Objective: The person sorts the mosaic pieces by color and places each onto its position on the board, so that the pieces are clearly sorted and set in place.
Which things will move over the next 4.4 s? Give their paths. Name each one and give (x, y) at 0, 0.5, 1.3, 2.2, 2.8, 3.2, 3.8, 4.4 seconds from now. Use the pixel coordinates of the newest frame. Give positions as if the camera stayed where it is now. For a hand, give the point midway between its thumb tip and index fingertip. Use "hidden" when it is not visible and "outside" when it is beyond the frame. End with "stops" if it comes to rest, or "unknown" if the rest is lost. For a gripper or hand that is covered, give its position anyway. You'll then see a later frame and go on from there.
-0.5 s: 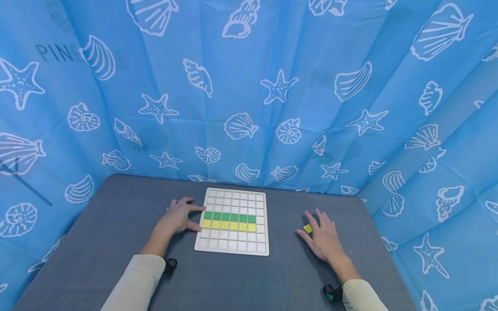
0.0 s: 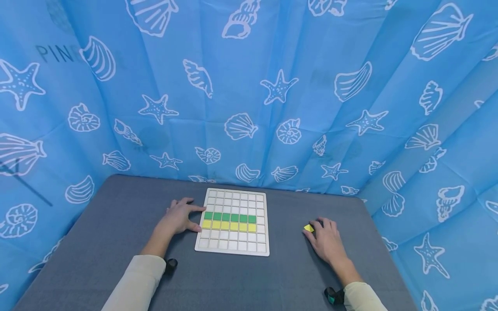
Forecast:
yellow square mosaic tile: (309, 228) (308, 228) (303, 224) (279, 223) (266, 224) (262, 226) (260, 229) (259, 229)
right hand: (313, 227) (313, 229) (307, 223) (284, 222) (272, 223) (268, 225) (266, 227) (265, 229)

